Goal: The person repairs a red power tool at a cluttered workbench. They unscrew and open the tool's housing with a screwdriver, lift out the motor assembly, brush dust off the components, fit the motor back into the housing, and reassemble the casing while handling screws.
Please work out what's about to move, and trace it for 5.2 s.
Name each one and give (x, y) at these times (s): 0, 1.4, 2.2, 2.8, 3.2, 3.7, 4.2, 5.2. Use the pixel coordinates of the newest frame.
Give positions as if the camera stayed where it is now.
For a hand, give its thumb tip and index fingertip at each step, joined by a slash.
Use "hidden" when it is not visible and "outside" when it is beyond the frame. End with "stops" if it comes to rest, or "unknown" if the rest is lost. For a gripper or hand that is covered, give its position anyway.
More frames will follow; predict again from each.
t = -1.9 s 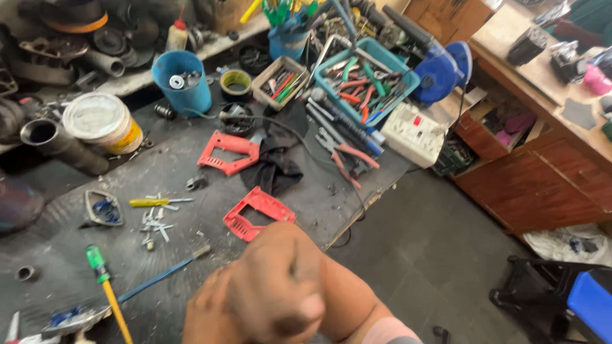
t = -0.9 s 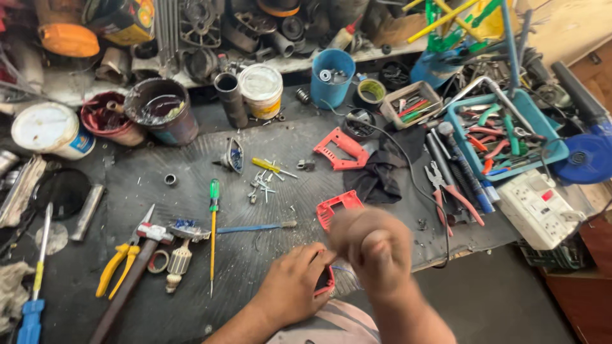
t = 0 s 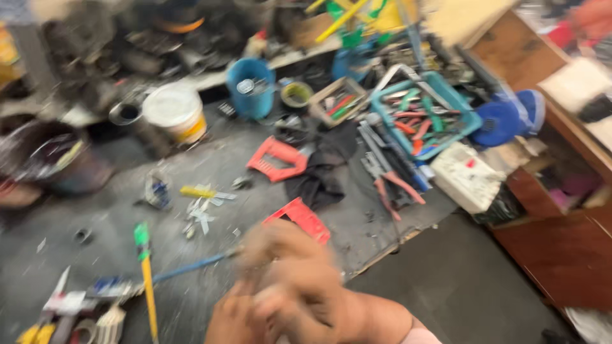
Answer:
red motor housing with wires: hidden (283, 298) (281, 296) (285, 289) (289, 291) (288, 295) (286, 312) (283, 294)
left hand: (283, 306)/(268, 261) (296, 307)/(269, 247) (292, 304)/(263, 244) (301, 302)/(267, 241) (305, 302)/(281, 250) (300, 308)/(285, 255) (299, 309)/(274, 259) (296, 302)/(265, 250)
right hand: (279, 314)/(271, 314) outside outside (399, 285)/(366, 298) (402, 281)/(365, 297) (397, 294)/(344, 299) (330, 335)/(296, 329) (324, 281)/(308, 281)

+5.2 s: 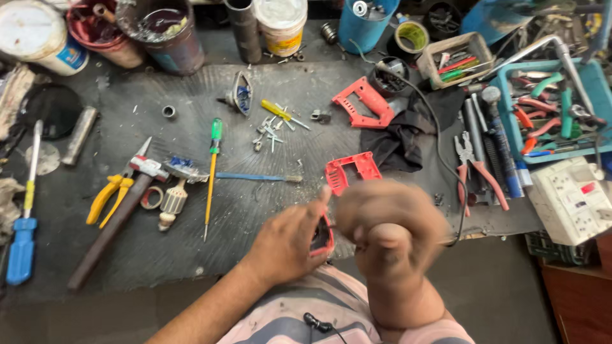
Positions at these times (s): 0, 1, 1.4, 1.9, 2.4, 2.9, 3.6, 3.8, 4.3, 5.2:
red motor housing with wires: (321, 235) (323, 245) (326, 245) (324, 248) (323, 254) (334, 249) (311, 240) (282, 227) (282, 243) (276, 242)
long red-handled screwdriver: hidden hidden hidden hidden hidden (359, 263) (416, 235) (368, 243) (355, 259) (388, 260)
left hand: (329, 247)/(319, 189) (330, 264)/(334, 201) (329, 262)/(332, 209) (328, 267)/(333, 203) (333, 263)/(339, 197) (341, 261)/(349, 202) (303, 258)/(305, 215) (272, 237)/(284, 208) (279, 272)/(292, 225) (274, 272)/(285, 221)
right hand: (398, 243)/(368, 236) (458, 314)/(398, 293) (394, 291)/(365, 262) (434, 309)/(384, 302) outside/(380, 304) (461, 302)/(436, 270) (509, 242)/(491, 237) (396, 269)/(405, 248) (375, 278)/(381, 262) (414, 274)/(407, 271)

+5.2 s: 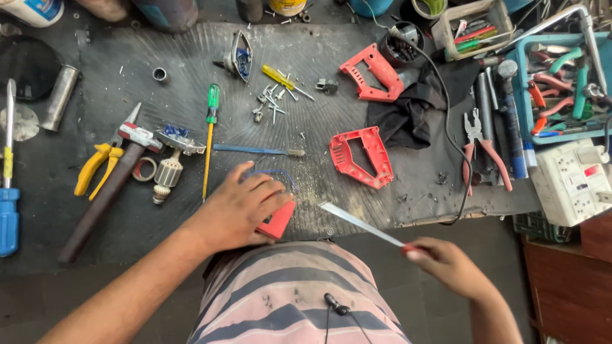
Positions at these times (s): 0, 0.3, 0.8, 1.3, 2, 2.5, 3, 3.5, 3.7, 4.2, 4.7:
red motor housing with wires: (275, 217) (264, 210) (268, 206) (278, 210) (304, 215) (286, 202) (283, 203) (287, 202) (284, 201) (281, 201) (280, 197)
long red-handled screwdriver: (385, 236) (445, 171) (426, 164) stops
left hand: (274, 246)/(285, 197) (262, 225)/(239, 181) (234, 214)/(226, 200) (240, 226)/(239, 218) (239, 318)/(249, 294) (225, 333)/(253, 301) (255, 231)/(258, 207) (278, 183)/(274, 186) (273, 184)/(267, 178) (274, 256)/(273, 245) (290, 246)/(279, 237)
right hand: (410, 251)/(403, 247) (449, 216)/(456, 202) (293, 237)/(301, 193) (283, 235)/(288, 185) (300, 242)/(317, 195) (272, 226)/(310, 189) (314, 192)/(318, 191) (319, 185)/(311, 184) (312, 181)/(314, 180) (311, 204)/(318, 197) (279, 228)/(304, 183)

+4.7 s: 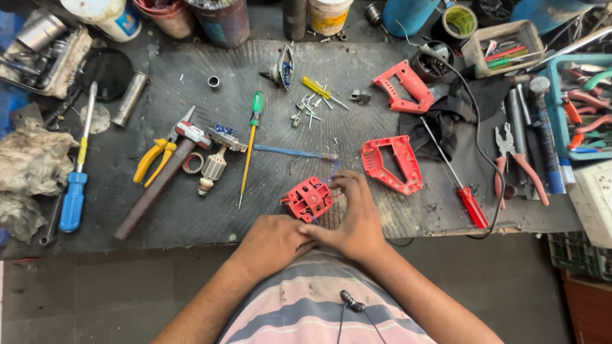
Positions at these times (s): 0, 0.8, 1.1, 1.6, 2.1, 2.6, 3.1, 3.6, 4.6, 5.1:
left hand: (316, 248)/(305, 240) (281, 214)/(287, 202) (290, 232)/(290, 212) (303, 202)/(302, 188) (304, 219)/(311, 196) (314, 231)/(314, 193) (314, 228)/(310, 186) (296, 221)/(298, 198) (255, 186)/(261, 197) (224, 178)/(219, 172)
right hand: (307, 227)/(334, 186) (312, 231)/(329, 188) (328, 224)/(335, 191) (330, 204)/(328, 186) (341, 198)/(345, 187) (415, 158)/(426, 162) (332, 211)/(333, 207) (338, 207)/(333, 200) (344, 195)/(350, 198) (362, 199)/(363, 195)

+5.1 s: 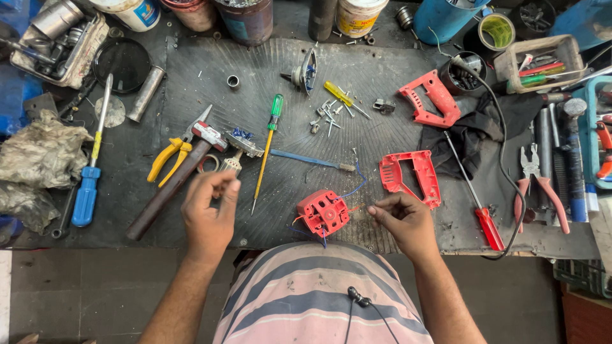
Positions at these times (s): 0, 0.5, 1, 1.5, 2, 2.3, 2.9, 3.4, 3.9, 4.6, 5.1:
red motor housing with wires: (323, 212) (323, 212) (323, 212) (323, 212) (314, 218) (348, 215) (358, 204) (357, 194) stops
motor armature with metal gear plate: (234, 161) (234, 161) (234, 161) (234, 161) (232, 168) (252, 183) (304, 223) (313, 220) (361, 213) (388, 227) (351, 227)
blue-handled brush: (313, 161) (313, 161) (313, 161) (313, 161) (313, 161) (313, 161) (313, 161) (313, 161) (313, 161) (313, 161) (310, 148)
left hand: (238, 182)/(233, 176) (295, 218)/(292, 197) (299, 139)/(295, 120) (242, 183)/(217, 157) (242, 179)/(222, 161) (269, 207)/(260, 183) (301, 237)/(299, 209) (314, 247)/(321, 225) (346, 248)/(349, 215) (318, 199)/(316, 193) (291, 147)/(289, 141)
right hand: (374, 209)/(375, 205) (387, 198)/(383, 201) (381, 213)/(384, 206) (372, 226)/(373, 200) (328, 237)/(309, 201) (349, 238)/(365, 194) (352, 226)/(365, 188) (316, 273)/(337, 187) (359, 240)/(340, 194) (380, 255)/(377, 204) (330, 257)/(350, 194)

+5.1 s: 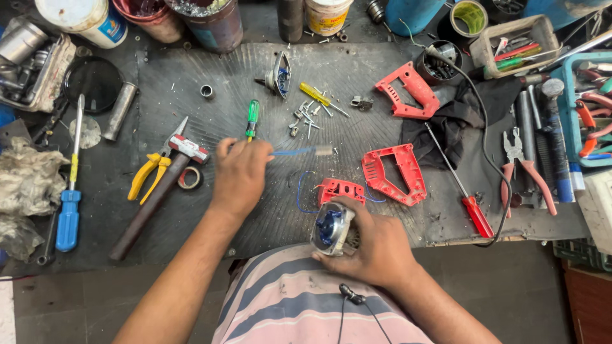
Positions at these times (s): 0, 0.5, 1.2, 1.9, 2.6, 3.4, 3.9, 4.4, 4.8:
motor armature with metal gear plate: (337, 229) (309, 208) (307, 241) (295, 222) (286, 217) (275, 221) stops
blue-handled brush: (292, 152) (247, 181) (223, 216) (202, 260) (230, 253) (261, 246) (261, 252) (247, 273) (253, 255)
left hand: (273, 152)/(271, 146) (244, 197)/(249, 196) (212, 230)/(214, 220) (183, 294)/(194, 258) (223, 278)/(223, 248) (244, 280)/(257, 245) (241, 283)/(255, 252) (231, 299)/(236, 278) (242, 267)/(238, 266)
right hand: (321, 259)/(336, 195) (300, 240)/(306, 173) (299, 280)/(298, 209) (285, 246)/(297, 198) (272, 239)/(280, 194) (271, 239)/(272, 192) (265, 239)/(272, 191) (262, 240)/(272, 192) (270, 238)/(274, 192)

